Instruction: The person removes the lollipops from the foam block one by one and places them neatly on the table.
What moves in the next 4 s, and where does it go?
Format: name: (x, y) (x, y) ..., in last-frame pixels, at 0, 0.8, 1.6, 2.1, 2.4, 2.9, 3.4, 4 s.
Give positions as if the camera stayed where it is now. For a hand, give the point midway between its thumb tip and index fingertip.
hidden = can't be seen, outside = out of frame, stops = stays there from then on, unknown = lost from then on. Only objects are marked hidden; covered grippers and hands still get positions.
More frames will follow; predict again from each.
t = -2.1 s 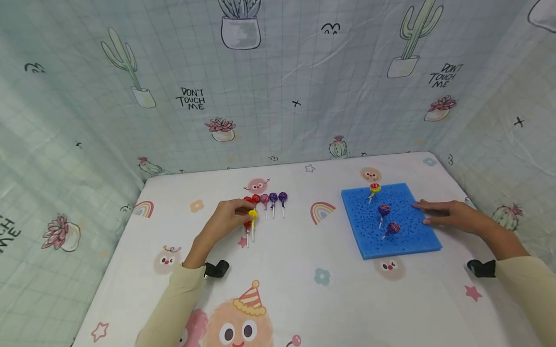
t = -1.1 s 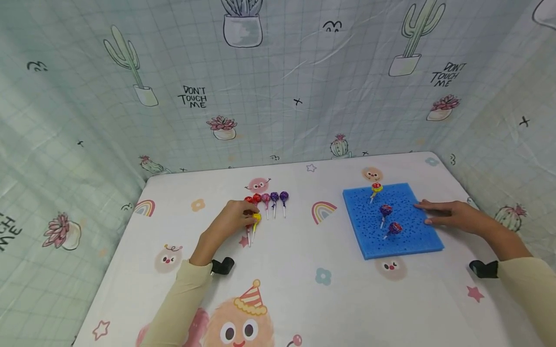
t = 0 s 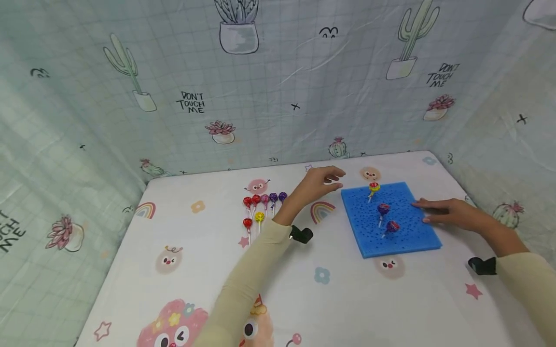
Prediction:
yellow lollipop: (374, 189) (374, 188) (376, 182) (372, 181) (367, 180) (356, 178) (344, 178) (326, 178)
left hand: (342, 181) (377, 187) (379, 181) (374, 180) (370, 178) (358, 176) (347, 176) (328, 176)

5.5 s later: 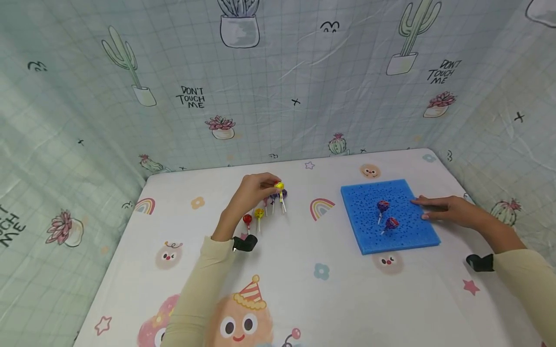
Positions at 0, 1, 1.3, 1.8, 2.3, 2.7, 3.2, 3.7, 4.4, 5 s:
yellow lollipop: (280, 188) (270, 204) (268, 207) (268, 212) (267, 216) stops
left hand: (279, 187) (268, 202) (267, 206) (267, 211) (267, 215) (267, 214) (298, 202) (354, 200) (388, 206) (389, 205)

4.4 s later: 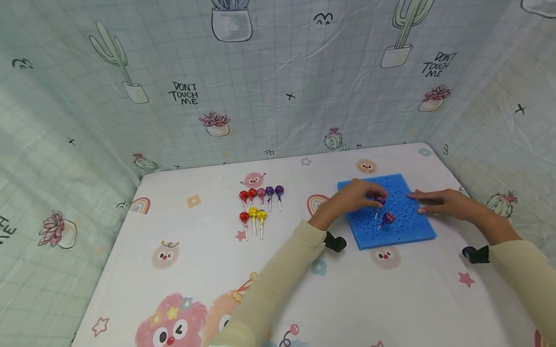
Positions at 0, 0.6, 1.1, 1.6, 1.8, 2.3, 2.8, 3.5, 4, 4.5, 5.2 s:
purple lollipop: (380, 201) (380, 200) (375, 191) (365, 190) (364, 191) (360, 191) (353, 192) (329, 195) (291, 199) (266, 202) (265, 207)
left hand: (385, 202) (385, 201) (379, 192) (368, 192) (367, 193) (363, 192) (355, 194) (332, 196) (292, 200) (267, 204) (267, 208)

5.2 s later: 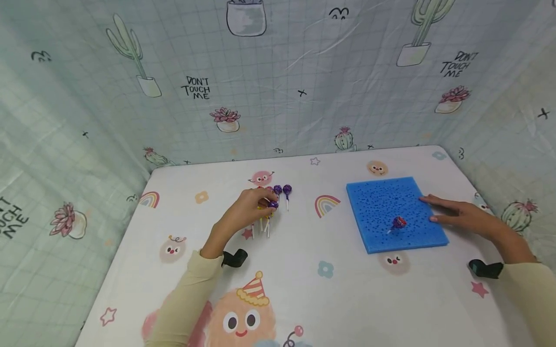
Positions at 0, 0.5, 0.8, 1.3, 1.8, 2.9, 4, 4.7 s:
purple lollipop: (399, 224) (399, 224) (399, 224) (399, 224) (399, 224) (399, 224) (403, 212) (389, 198)
left hand: (275, 207) (277, 204) (278, 207) (280, 211) (286, 201) (402, 220) (412, 216) (397, 200)

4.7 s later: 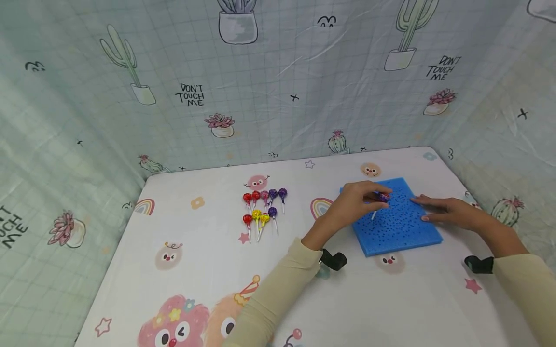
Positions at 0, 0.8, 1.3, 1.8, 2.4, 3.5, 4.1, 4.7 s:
purple lollipop: (382, 199) (372, 195) (366, 193) (358, 194) (338, 193) (309, 180) (292, 177) (279, 187)
left hand: (389, 200) (379, 197) (373, 194) (363, 197) (340, 193) (311, 179) (294, 176) (281, 186)

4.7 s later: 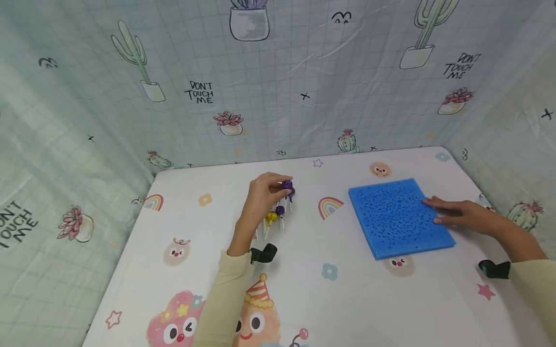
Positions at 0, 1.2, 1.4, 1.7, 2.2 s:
purple lollipop: (287, 186) (297, 213) (294, 214) (289, 218) (292, 212)
left hand: (289, 186) (299, 214) (296, 217) (292, 220) (294, 213)

